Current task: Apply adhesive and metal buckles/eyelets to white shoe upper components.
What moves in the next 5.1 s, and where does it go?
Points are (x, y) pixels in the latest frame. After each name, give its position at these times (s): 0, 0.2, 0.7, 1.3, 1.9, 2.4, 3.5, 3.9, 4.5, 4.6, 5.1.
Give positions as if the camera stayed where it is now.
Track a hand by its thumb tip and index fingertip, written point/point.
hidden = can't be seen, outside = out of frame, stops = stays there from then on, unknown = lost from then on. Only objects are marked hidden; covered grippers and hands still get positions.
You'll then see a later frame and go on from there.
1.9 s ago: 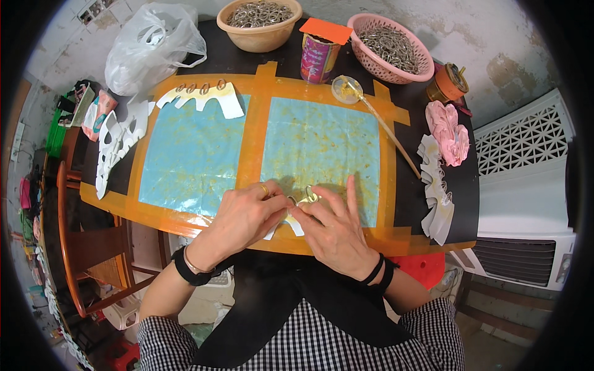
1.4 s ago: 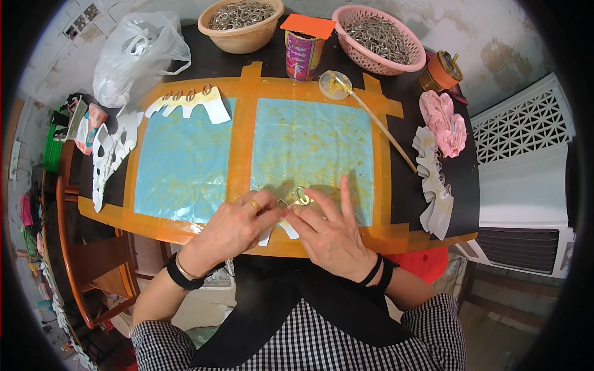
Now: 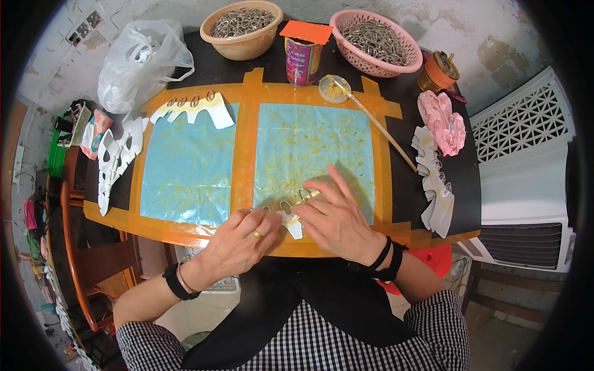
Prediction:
left hand: (266, 241)/(279, 223) (268, 237)/(277, 219) (267, 229)/(274, 216) (278, 224)/(277, 216) (279, 220)/(284, 211) (269, 226)/(279, 216) (270, 238)/(282, 224) (286, 231)/(292, 215) (287, 222)/(286, 214) (286, 221)/(284, 215) (279, 230)/(284, 220)
right hand: (307, 220)/(298, 211) (304, 224)/(293, 216) (296, 223)/(292, 218) (295, 218)/(298, 217) (293, 220)/(295, 216) (296, 222)/(298, 220) (308, 217)/(302, 210) (308, 214)/(302, 208) (299, 217)/(299, 213) (299, 217)/(299, 214) (307, 221)/(306, 220)

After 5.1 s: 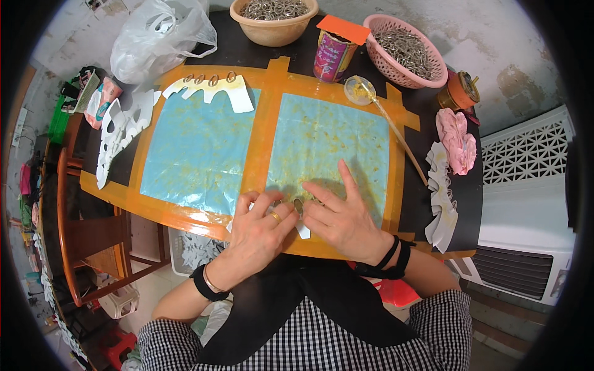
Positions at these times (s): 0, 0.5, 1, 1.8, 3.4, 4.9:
white shoe upper piece with metal rings: (298, 220) (296, 217) (294, 216) (294, 214) (283, 189) (283, 200)
left hand: (285, 225)/(293, 215) (294, 242)/(294, 221) (299, 245)/(298, 223) (306, 242)/(302, 225) (279, 209)/(281, 211) (292, 240)/(285, 220)
right hand: (316, 220)/(315, 219) (323, 228)/(322, 223) (326, 232)/(320, 221) (327, 226)/(323, 213) (290, 225)/(297, 201) (289, 192)/(280, 206)

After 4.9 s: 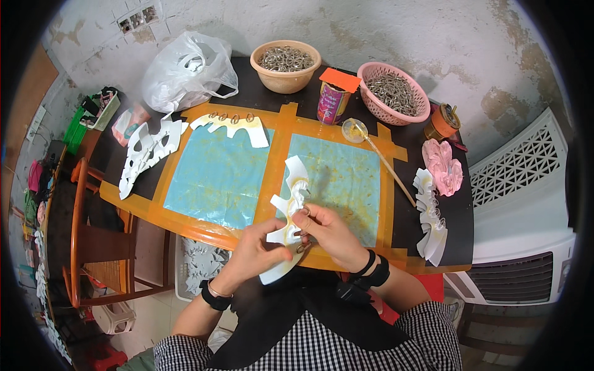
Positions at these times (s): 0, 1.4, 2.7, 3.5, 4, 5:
white shoe upper piece with metal rings: (291, 219) (276, 217) (278, 212) (293, 222) stops
left hand: (298, 250)/(291, 237) (292, 234)/(284, 214) (290, 225)/(276, 204) (270, 232)/(253, 200) (307, 234)/(308, 206) (306, 237)/(307, 225)
right hand: (295, 212)/(287, 224) (293, 225)/(293, 222) (298, 215)/(299, 210) (317, 226)/(321, 225) (317, 231)/(323, 228) (318, 235)/(321, 233)

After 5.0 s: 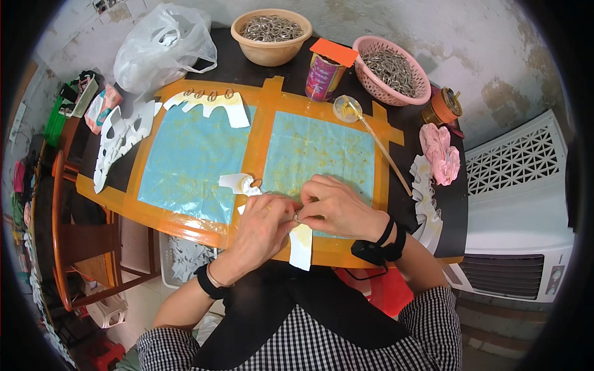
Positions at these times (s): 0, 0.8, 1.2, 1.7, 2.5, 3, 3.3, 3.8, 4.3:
left hand: (292, 223)/(294, 212) (296, 221)/(297, 217) (297, 220)/(295, 217) (296, 219)/(297, 216) (297, 221)/(296, 216) (297, 222)/(296, 218) (296, 223)/(295, 219) (296, 223)/(296, 219) (296, 236)/(298, 220)
right hand: (305, 222)/(309, 220) (306, 221)/(305, 215) (307, 215)/(309, 213) (312, 221)/(312, 218) (311, 218)/(314, 214) (317, 221)/(317, 217) stops

